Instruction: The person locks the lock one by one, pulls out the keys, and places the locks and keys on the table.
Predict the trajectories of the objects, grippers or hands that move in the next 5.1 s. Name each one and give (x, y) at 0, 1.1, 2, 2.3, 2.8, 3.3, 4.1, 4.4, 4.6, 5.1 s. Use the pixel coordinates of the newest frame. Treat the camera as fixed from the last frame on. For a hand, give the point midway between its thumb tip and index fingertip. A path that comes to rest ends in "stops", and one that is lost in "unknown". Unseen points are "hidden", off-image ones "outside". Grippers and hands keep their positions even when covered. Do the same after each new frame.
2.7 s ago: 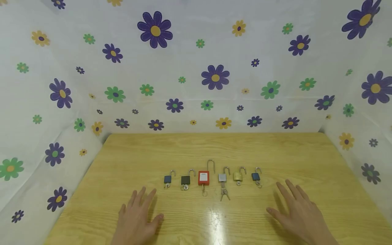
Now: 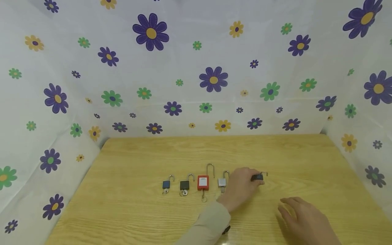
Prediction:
blue padlock: (259, 177) (244, 190) (241, 194) (240, 193) (241, 195) (240, 192) (240, 196) (239, 196) (239, 197) (236, 191)
small key with ring: hidden (244, 198) (242, 202) (240, 203) (241, 204) (240, 201) (238, 205) (238, 206) (238, 206) (236, 201)
left hand: (253, 176) (237, 189) (234, 193) (233, 193) (234, 194) (232, 189) (230, 191) (230, 192) (230, 192) (229, 186)
right hand: (268, 200) (251, 185) (240, 184) (235, 186) (233, 186) (232, 184) (230, 189) (231, 191) (231, 191) (229, 186)

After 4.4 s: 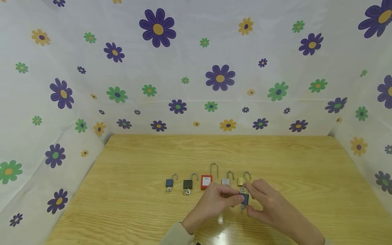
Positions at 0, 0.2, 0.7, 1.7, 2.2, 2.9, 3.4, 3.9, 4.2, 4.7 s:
blue padlock: (244, 198) (244, 199) (241, 193) (240, 191) (241, 191) (233, 180) (229, 182) (228, 183) (229, 184) (230, 186)
small key with ring: (243, 208) (242, 208) (240, 202) (241, 199) (243, 199) (244, 200) (261, 195) stops
left hand: (235, 193) (235, 193) (233, 187) (232, 185) (233, 185) (225, 176) (222, 177) (221, 178) (222, 178) (223, 181)
right hand: (236, 192) (235, 193) (234, 187) (230, 197) (231, 198) (233, 198) (251, 196) (253, 195) stops

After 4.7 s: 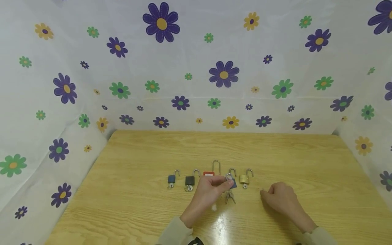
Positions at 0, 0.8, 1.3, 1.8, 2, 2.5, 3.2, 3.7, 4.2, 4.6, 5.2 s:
blue padlock: (232, 183) (236, 184) (243, 187) (256, 181) (258, 179) stops
left hand: (225, 178) (228, 179) (236, 182) (248, 180) (250, 179) (247, 178) (248, 176) (237, 172) (237, 177) (236, 177) (233, 174)
right hand: (256, 192) (262, 192) (265, 193) (268, 196) (269, 196) (270, 197) (272, 199) stops

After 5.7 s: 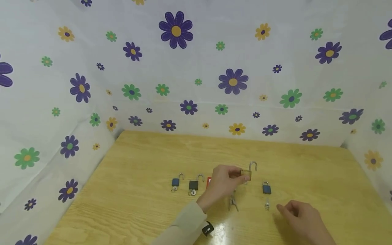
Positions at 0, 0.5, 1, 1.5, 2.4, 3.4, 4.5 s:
brass padlock: (246, 175) (247, 179) (250, 185) (252, 186) (252, 187) (254, 196) (253, 198)
small silver key: (246, 183) (246, 188) hidden hidden (250, 196) (253, 206) (251, 208)
left hand: (240, 173) (240, 178) (242, 184) (243, 185) (243, 183) (246, 192) (244, 194)
right hand: (268, 204) (255, 183) (246, 174) (245, 174) (244, 179) (246, 190) (246, 193)

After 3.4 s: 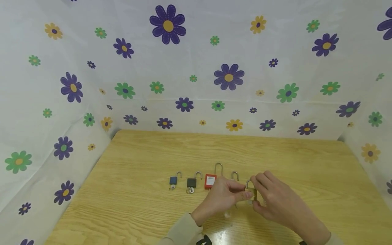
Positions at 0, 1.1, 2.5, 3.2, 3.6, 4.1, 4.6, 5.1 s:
brass padlock: (251, 193) (250, 195) (246, 193) (245, 186) (244, 185) (245, 185) (246, 186) (240, 179)
small silver key: (250, 203) (248, 205) (246, 202) (246, 195) stops
left hand: (243, 189) (241, 191) (238, 188) (236, 182) (236, 180) (236, 180) (237, 181) (235, 175)
right hand: (243, 187) (243, 190) (238, 185) (240, 192) (236, 192) (237, 194) stops

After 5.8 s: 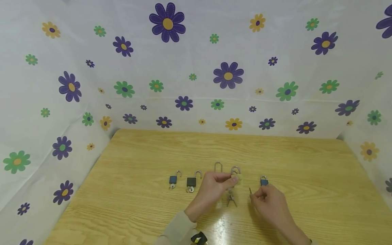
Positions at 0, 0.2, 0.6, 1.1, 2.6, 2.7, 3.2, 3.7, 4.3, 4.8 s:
brass padlock: (236, 178) (235, 179) (235, 179) (235, 179) (249, 180) stops
left hand: (231, 174) (230, 175) (230, 175) (230, 176) (237, 179) (237, 179) (236, 179) (221, 177) (223, 179) (220, 178)
right hand: (243, 193) (244, 194) (246, 195) (245, 194) (263, 183) (263, 183) (263, 185) (263, 188) (265, 192) (265, 193)

